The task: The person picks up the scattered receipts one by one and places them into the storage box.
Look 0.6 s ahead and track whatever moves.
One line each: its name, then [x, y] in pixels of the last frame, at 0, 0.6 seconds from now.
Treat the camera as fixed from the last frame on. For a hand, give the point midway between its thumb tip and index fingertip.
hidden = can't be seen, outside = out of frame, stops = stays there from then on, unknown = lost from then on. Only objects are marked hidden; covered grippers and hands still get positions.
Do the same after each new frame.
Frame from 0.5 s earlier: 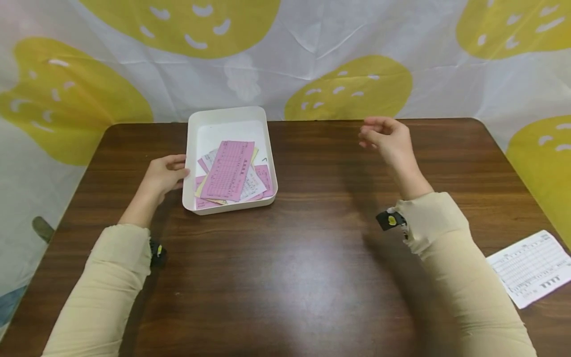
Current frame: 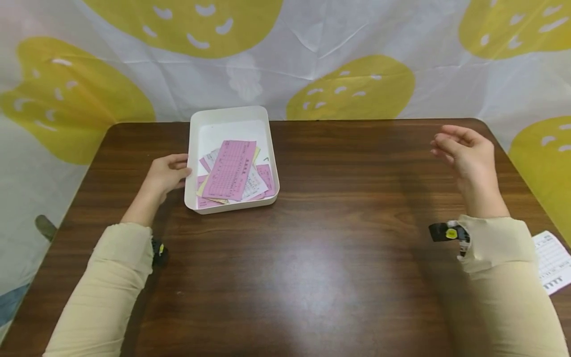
right hand: [432, 135] [482, 160]

